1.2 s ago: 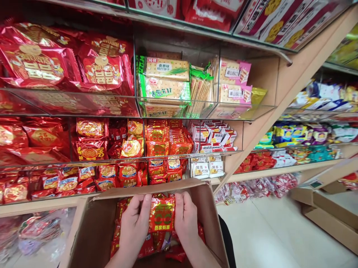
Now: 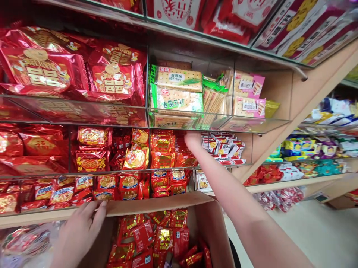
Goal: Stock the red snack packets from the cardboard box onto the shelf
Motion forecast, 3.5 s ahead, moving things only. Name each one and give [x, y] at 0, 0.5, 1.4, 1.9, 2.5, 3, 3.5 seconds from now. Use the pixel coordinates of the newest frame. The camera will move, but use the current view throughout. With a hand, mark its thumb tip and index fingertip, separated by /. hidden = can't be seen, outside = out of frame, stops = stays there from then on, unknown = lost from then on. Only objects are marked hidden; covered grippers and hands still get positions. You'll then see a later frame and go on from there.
stack of red and gold snack packets: hidden hidden hidden [177, 248] [169, 238] [164, 260] [169, 255]
left hand: [105, 203]/[104, 206] [105, 204]/[103, 211] [105, 208]/[103, 210] [102, 212]/[100, 209] [158, 222]/[160, 226] [166, 237]/[163, 243] [156, 236]/[155, 235]
right hand: [188, 132]/[186, 132] [180, 126]/[180, 123] [185, 226]/[177, 212] [180, 236]/[180, 230] [183, 218]/[180, 229] [170, 230]/[172, 243] [184, 228]/[181, 244]

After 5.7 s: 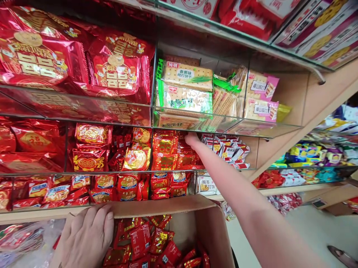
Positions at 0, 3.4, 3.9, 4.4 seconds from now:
stack of red and gold snack packets: hidden hidden [164, 256] [169, 231]

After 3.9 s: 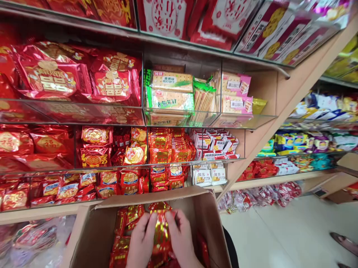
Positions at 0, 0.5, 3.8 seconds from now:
stack of red and gold snack packets: [161, 233] [164, 210] hidden
left hand: [157, 217]/[156, 227] [153, 197]/[154, 211] unknown
right hand: [169, 213]/[167, 219] [176, 195]/[175, 208] [154, 249]/[153, 237]

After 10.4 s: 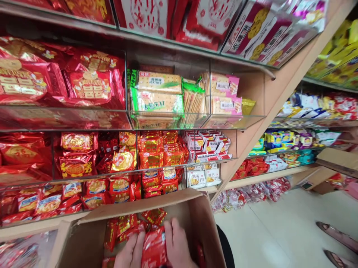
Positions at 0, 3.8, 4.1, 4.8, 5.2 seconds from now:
stack of red snack packets: hidden hidden [156, 246] [157, 227] [157, 231]
right hand: [167, 220]/[165, 228] [168, 257]/[163, 245] [157, 242]/[158, 240] [172, 208]/[169, 210] [175, 210]/[171, 217]

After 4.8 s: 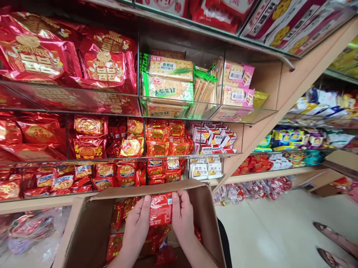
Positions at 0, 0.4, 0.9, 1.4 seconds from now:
left hand: [152, 197]/[158, 198] [151, 200]/[156, 202] [151, 202]/[152, 203] [147, 203]/[146, 205]
right hand: [175, 195]/[172, 197] [178, 197]/[174, 203] [178, 200]/[174, 203] [178, 204]/[174, 206]

